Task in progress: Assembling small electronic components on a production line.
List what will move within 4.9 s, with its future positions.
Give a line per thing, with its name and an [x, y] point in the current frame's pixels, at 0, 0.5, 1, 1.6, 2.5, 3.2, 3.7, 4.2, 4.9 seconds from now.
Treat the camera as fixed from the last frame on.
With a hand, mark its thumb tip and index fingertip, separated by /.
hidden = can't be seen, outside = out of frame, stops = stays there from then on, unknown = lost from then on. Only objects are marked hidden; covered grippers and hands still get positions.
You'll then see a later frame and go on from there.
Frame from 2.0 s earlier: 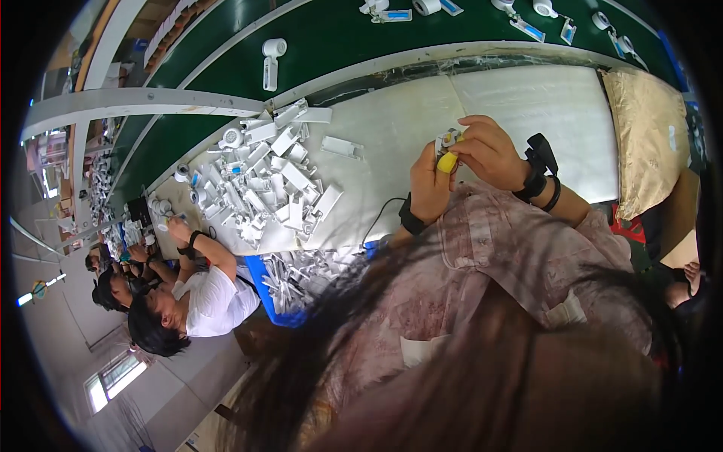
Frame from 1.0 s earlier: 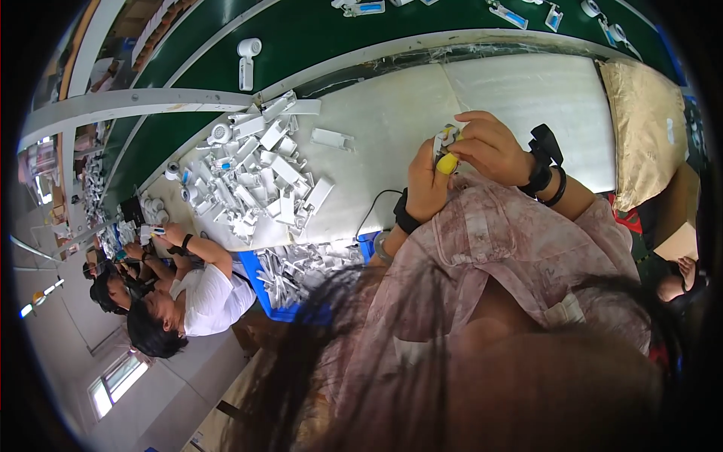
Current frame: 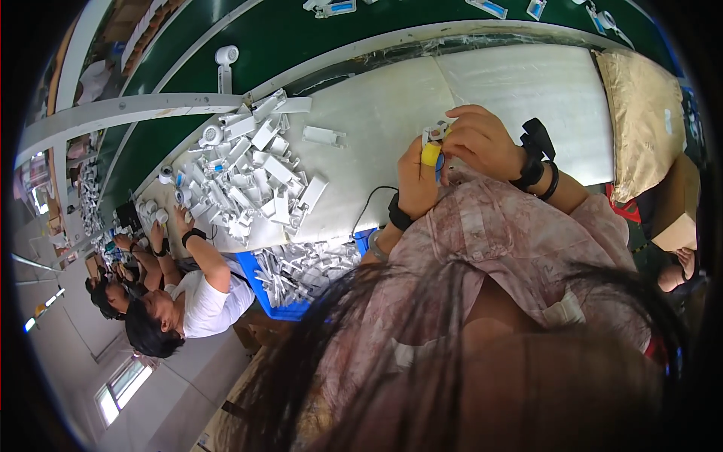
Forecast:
white mini fan with blue battery: [437, 138] [392, 112] [266, 38] [185, 80] stops
white mini fan with blue battery: [328, 6] [328, 6] [328, 6] [290, 11] [347, 86] [366, 98] [383, 85] [388, 81] [389, 81]
left hand: [434, 144]/[443, 140] [364, 97]/[381, 98] [269, 52]/[250, 55] [334, 68]/[329, 61] [356, 102]/[365, 103] [371, 116]/[371, 98] [397, 117]/[398, 97] [402, 124]/[404, 97] [406, 119]/[406, 97]
right hand: [448, 146]/[451, 138] [449, 120]/[446, 126] [420, 84]/[416, 80] [325, 33]/[318, 21] [386, 100]/[381, 96] [411, 134]/[409, 128] [415, 109]/[411, 99] [418, 110]/[413, 99] [421, 106]/[416, 98]

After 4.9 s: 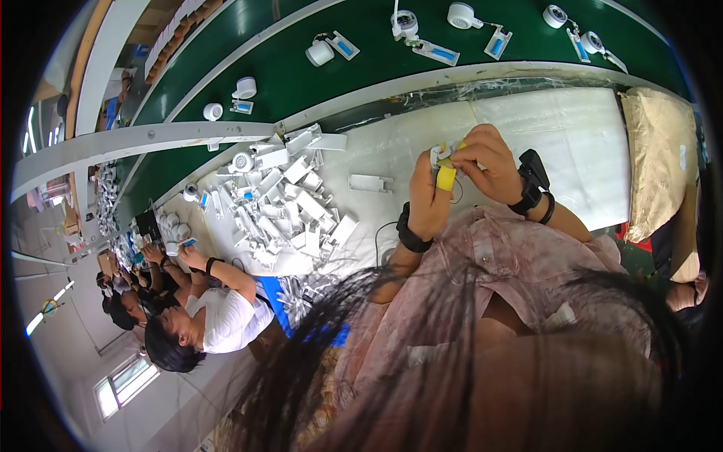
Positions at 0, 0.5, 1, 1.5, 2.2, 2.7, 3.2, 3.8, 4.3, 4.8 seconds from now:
white mini fan with blue battery: [444, 163] [442, 159] [403, 122] [334, 51] stops
white mini fan with blue battery: [330, 49] [330, 49] [330, 49] [294, 59] [304, 65] [429, 186] [441, 165] [444, 138] [455, 135] [456, 136]
left hand: [444, 174]/[445, 151] [445, 167]/[448, 159] [388, 124]/[396, 121] [321, 58]/[310, 67] [304, 79]/[310, 73] [421, 204]/[435, 192] [423, 167]/[416, 141] [440, 150]/[441, 137] [447, 161]/[451, 138] [452, 160]/[448, 133]
right hand: [459, 163]/[456, 157] [459, 164]/[456, 158] [429, 115]/[424, 100] [426, 106]/[416, 94] [437, 127]/[426, 117] [447, 184]/[431, 176] [452, 171]/[453, 169] [463, 148]/[464, 142] stops

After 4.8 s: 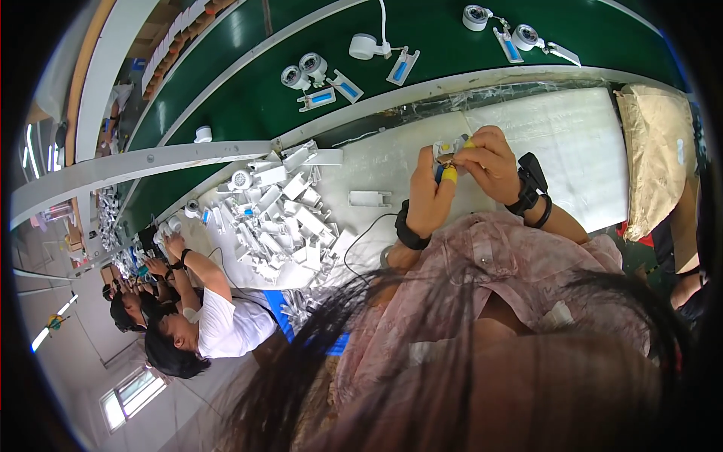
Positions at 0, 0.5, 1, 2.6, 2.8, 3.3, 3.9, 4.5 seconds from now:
white mini fan with blue battery: [447, 156] [447, 154] [439, 151] [366, 62] stops
white mini fan with blue battery: [329, 77] [329, 77] [329, 77] [389, 165] [408, 242] [396, 247] [402, 234] [405, 233]
left hand: [447, 174]/[443, 147] [448, 169]/[448, 153] [438, 159]/[443, 153] [381, 158]/[383, 145] [444, 214]/[456, 192] [416, 196]/[408, 174] [426, 188]/[423, 177] [432, 177]/[435, 169]
right hand: [463, 162]/[461, 155] [463, 161]/[460, 155] [454, 159]/[454, 153] [439, 160]/[419, 135] [457, 177]/[445, 174] [455, 201]/[453, 196] [453, 181]/[456, 176] [454, 173]/[455, 168]

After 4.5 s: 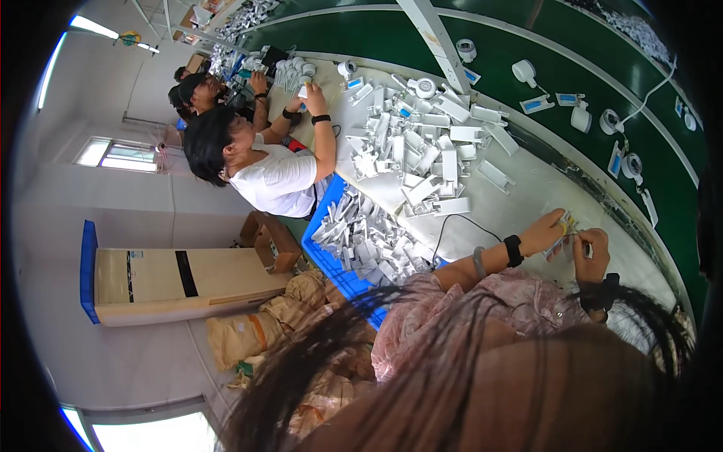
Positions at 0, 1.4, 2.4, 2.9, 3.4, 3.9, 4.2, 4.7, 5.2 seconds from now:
white mini fan with blue battery: [565, 232] [548, 221] [549, 222] [563, 215] [588, 223] [588, 225] [590, 226] [588, 224] [599, 223]
left hand: [561, 227]/[566, 225] [549, 231]/[553, 226] [551, 234]/[554, 225] [549, 231]/[561, 215] [553, 245]/[571, 226] [560, 244]/[571, 229] [565, 241]/[572, 230] [565, 238]/[568, 235] [573, 242]/[575, 239]
right hand: [578, 239]/[583, 237] [562, 235]/[563, 230] [561, 238]/[563, 234] [568, 236]/[571, 230] [572, 247]/[576, 239] stops

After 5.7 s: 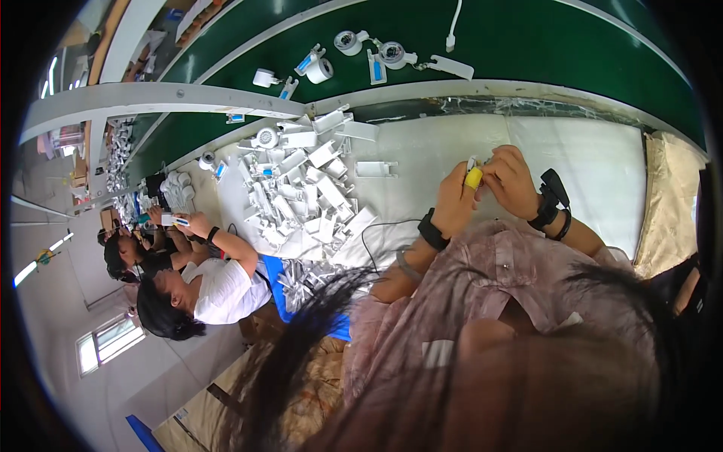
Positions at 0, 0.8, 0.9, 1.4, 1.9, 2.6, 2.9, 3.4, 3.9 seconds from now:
white mini fan with blue battery: [477, 167] [508, 10] [502, 22] stops
white mini fan with blue battery: [276, 82] [262, 89] [257, 90] [305, 58] [477, 178] [495, 232] [501, 227] [483, 188] [479, 201]
left hand: [468, 174]/[475, 163] [285, 84]/[286, 93] [279, 82]/[280, 89] [310, 69]/[313, 63] [475, 176]/[475, 140] [472, 189]/[476, 171] [472, 190]/[482, 168] [465, 180]/[471, 166] [475, 198]/[475, 174]
right hand: [484, 175]/[483, 170] [542, 60]/[541, 53] [537, 68]/[536, 60] [498, 109]/[493, 95] [490, 165]/[477, 148] [513, 200]/[500, 190] [509, 206]/[506, 210] [498, 190]/[504, 185] [493, 192]/[493, 185]

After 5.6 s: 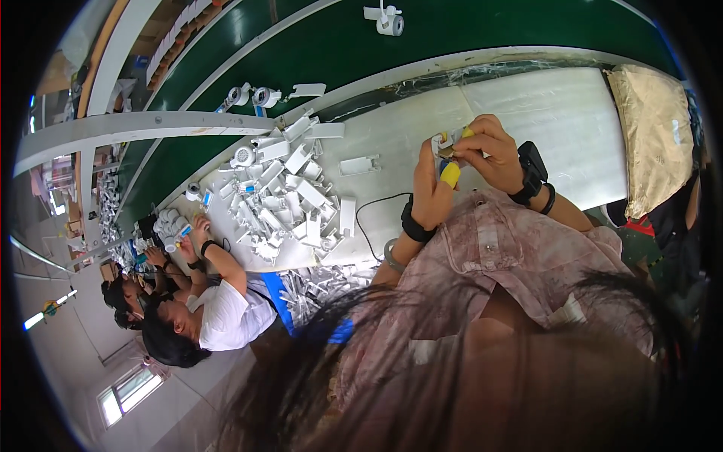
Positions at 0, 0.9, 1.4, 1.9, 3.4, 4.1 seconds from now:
white mini fan with blue battery: [447, 149] [425, 131] [456, 16] outside stops
white mini fan with blue battery: [247, 101] [247, 101] [247, 101] [247, 101] [247, 101] [313, 84]
white mini fan with blue battery: [285, 95] [285, 95] [270, 102] [257, 86] [415, 109] [437, 136]
left hand: [451, 164]/[449, 141] [422, 140]/[427, 129] [290, 95]/[267, 102] [252, 81]/[239, 88] [404, 112]/[408, 103] [319, 90]/[313, 88]
right hand: [460, 153]/[459, 146] [446, 137]/[445, 131] [486, 30]/[487, 23] [474, 79]/[470, 69] [445, 109]/[435, 96] [447, 142]/[443, 140]

